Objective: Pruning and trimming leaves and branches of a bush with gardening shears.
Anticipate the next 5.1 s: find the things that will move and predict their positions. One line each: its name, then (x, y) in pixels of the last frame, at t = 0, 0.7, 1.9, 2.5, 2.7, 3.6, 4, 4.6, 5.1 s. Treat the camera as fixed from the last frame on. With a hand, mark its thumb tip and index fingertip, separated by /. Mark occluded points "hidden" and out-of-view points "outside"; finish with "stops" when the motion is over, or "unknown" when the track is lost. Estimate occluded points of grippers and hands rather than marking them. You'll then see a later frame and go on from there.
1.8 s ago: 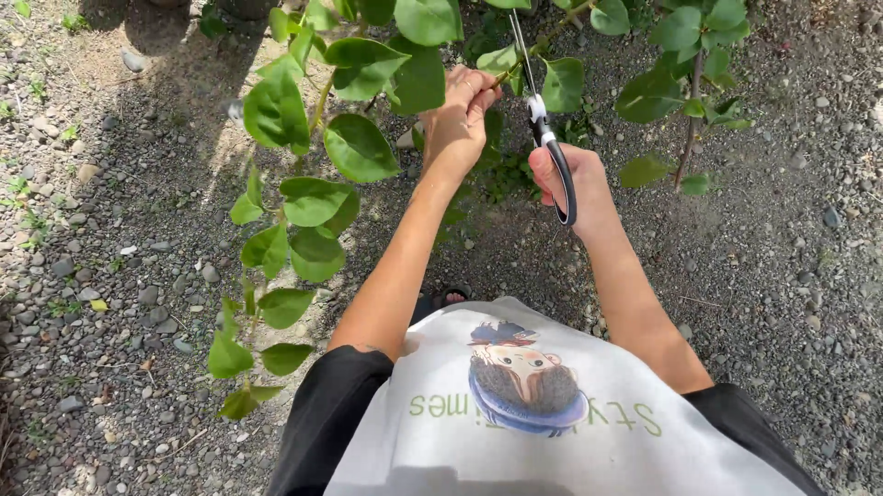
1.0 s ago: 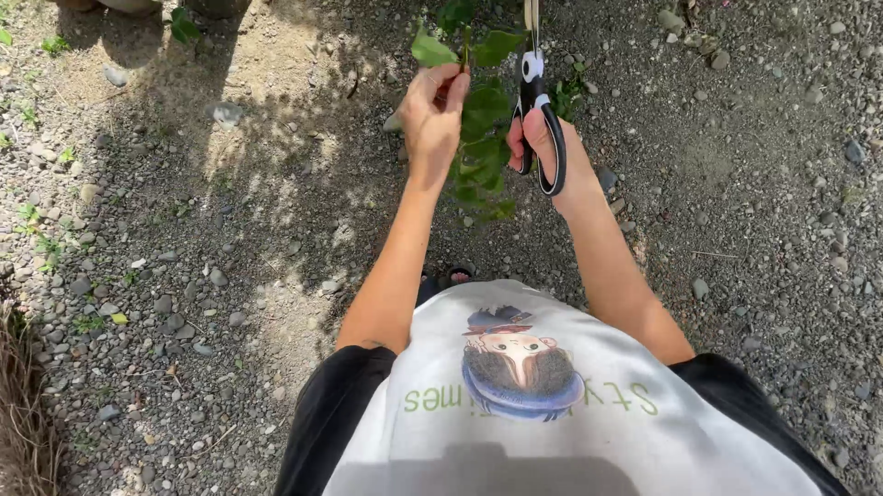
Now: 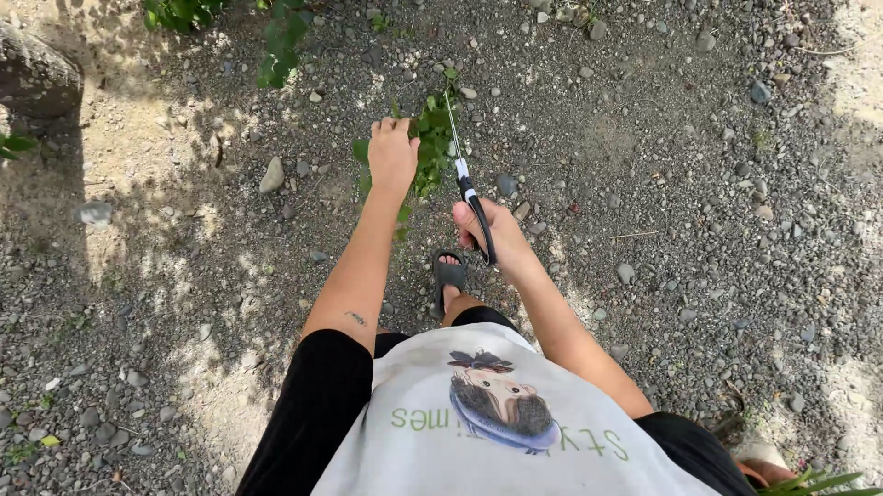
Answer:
black and white scissors: (465, 182) (326, 170) outside outside outside outside outside outside outside
left hand: (415, 140)/(408, 123) (291, 183)/(294, 178) outside outside outside outside outside unknown
right hand: (456, 206)/(457, 225) (330, 213)/(324, 202) outside outside outside outside outside outside outside

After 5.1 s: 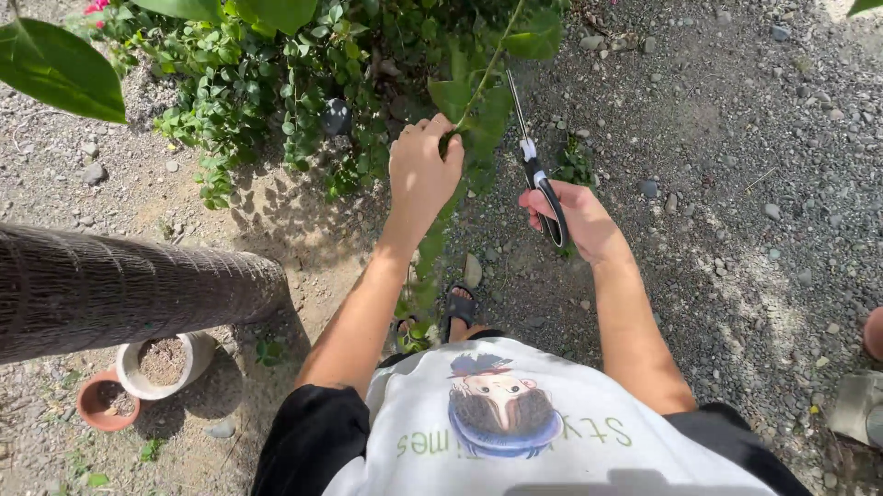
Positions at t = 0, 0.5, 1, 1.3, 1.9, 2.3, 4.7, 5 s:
black and white scissors: (533, 163) (506, 165) (518, 165) (523, 163) (520, 154) (586, 202) outside outside
long leafy green shoot: (455, 186) (438, 205) (445, 211) (434, 205) (462, 164) (534, 195) (454, 81) (454, 81)
left hand: (456, 137)/(449, 130) (445, 177)/(441, 170) (444, 186)/(444, 176) (442, 190)/(446, 172) (455, 162)/(452, 151) (527, 198)/(532, 183) outside outside
right hand: (532, 197)/(526, 203) (514, 186)/(507, 206) (517, 187)/(531, 210) (516, 195)/(548, 206) (524, 175)/(515, 199) (577, 230)/(558, 239) (417, 21)/(405, 55) outside/(399, 31)

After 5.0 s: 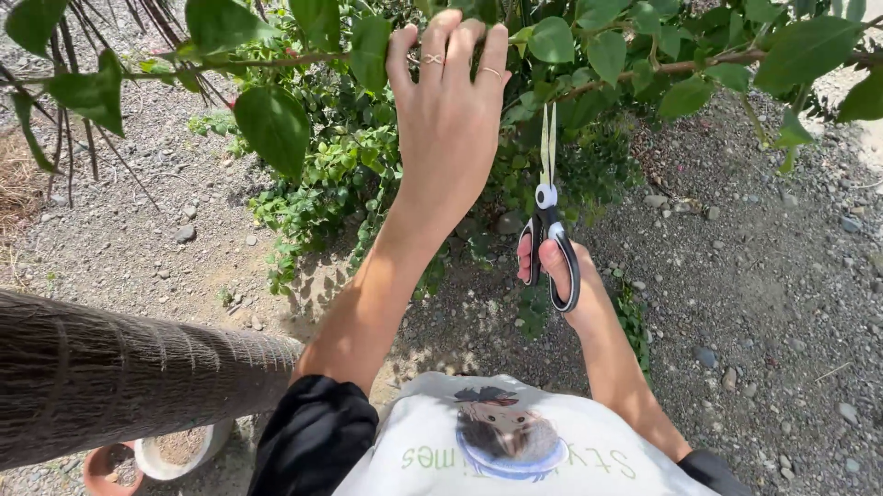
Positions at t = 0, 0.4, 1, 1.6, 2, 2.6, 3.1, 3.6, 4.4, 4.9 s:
black and white scissors: (548, 209) (539, 202) (572, 201) (569, 219) (589, 214) (585, 207) (572, 207) (602, 194) (657, 281) (677, 429)
long thin leafy branch: (352, 59) (345, 109) (438, 191) (473, 213) (507, 229) (497, 221) (495, 226) (489, 201) (593, 291) (633, 372)
left hand: (504, 70)/(495, 24) (481, 90)/(480, 66) (452, 191)/(456, 181) (478, 227)/(490, 216) (518, 241)/(540, 234) (499, 234)/(520, 224) (504, 241)/(524, 232) (494, 216)/(509, 208) (594, 302)/(605, 296) (645, 377)/(646, 371)
right hand: (548, 243)/(521, 249) (549, 241)/(514, 245) (579, 223)/(553, 237) (559, 243)/(570, 270) (596, 224)/(577, 251) (597, 211)/(587, 249) (577, 214)/(574, 252) (584, 212)/(604, 241) (645, 311)/(605, 305) (675, 448)/(633, 441)

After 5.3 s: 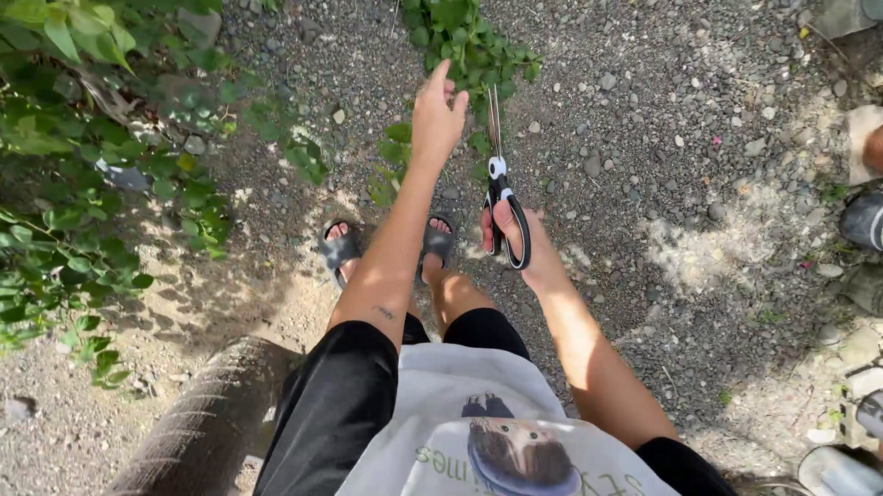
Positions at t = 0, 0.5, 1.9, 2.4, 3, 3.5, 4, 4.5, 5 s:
black and white scissors: (498, 182) (401, 163) outside outside (136, 1) (112, 21) (108, 12) (96, 8) outside
long thin leafy branch: (395, 163) (317, 232) stops
woody twig with broad leaves: hidden hidden hidden (158, 80) (169, 140) (203, 136) (219, 115) (220, 108) (178, 55)
left hand: (462, 96)/(446, 65) (377, 141)/(377, 139) outside (159, 11)/(156, 11) (132, 77)/(128, 80) (153, 86)/(151, 89) (176, 79)/(169, 79) (190, 82)/(182, 81) (141, 41)/(147, 48)
right hand: (502, 205)/(482, 228) (402, 194)/(398, 207) (353, 1)/(362, 21) outside/(293, 8) outside/(174, 9) (105, 9)/(141, 15) (104, 3)/outside (106, 4)/outside outside

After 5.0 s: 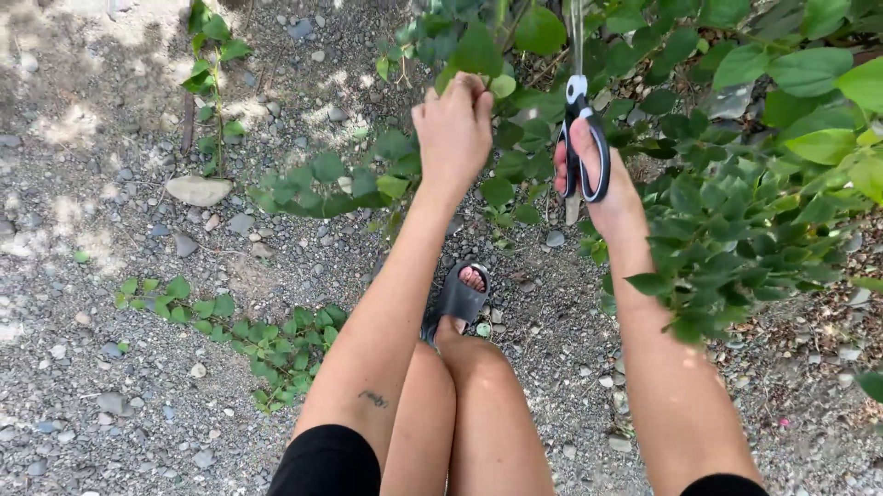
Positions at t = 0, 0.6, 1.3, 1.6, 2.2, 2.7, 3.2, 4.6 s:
black and white scissors: (577, 103) (593, 146) (568, 121) (571, 114) (565, 112) (567, 124) (573, 107) (376, 344)
woody twig with broad leaves: (441, 124) (468, 128) (461, 129) (465, 134) (471, 136) (449, 128) (491, 149) (339, 327)
left hand: (485, 96)/(475, 94) (510, 108)/(502, 100) (498, 121)/(495, 116) (498, 126)/(497, 118) (503, 130)/(503, 119) (481, 115)/(481, 108) (516, 140)/(520, 128) (339, 340)/(326, 331)
right hand: (585, 125)/(560, 157) (593, 161)/(577, 196) (561, 141)/(576, 183) (568, 124)/(570, 154) (563, 117)/(551, 157) (565, 129)/(566, 168) (565, 116)/(560, 153) (395, 368)/(391, 366)

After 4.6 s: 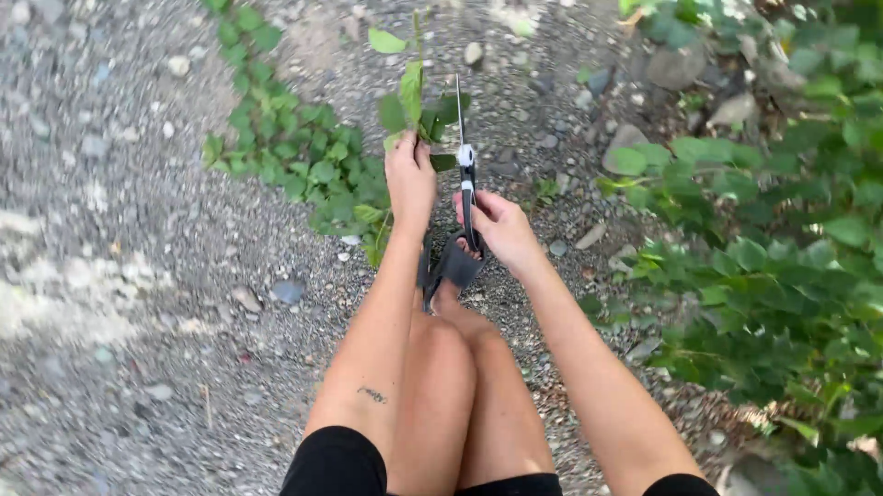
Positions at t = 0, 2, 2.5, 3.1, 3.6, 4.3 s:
black and white scissors: (466, 171) (791, 377) (761, 388) (743, 402) (777, 453) (739, 424)
woody twig with broad leaves: (407, 138) (447, 241) stops
left hand: (422, 143)/(417, 126) (799, 303)/(797, 290) (763, 329)/(772, 318) (747, 352)/(753, 342) (767, 349)/(752, 306) (748, 378)/(751, 354)
right hand: (465, 202)/(456, 199) (799, 399)/(747, 379) (760, 411)/(720, 390) (733, 421)/(694, 408) (771, 484)/(720, 448) (728, 444)/(703, 432)

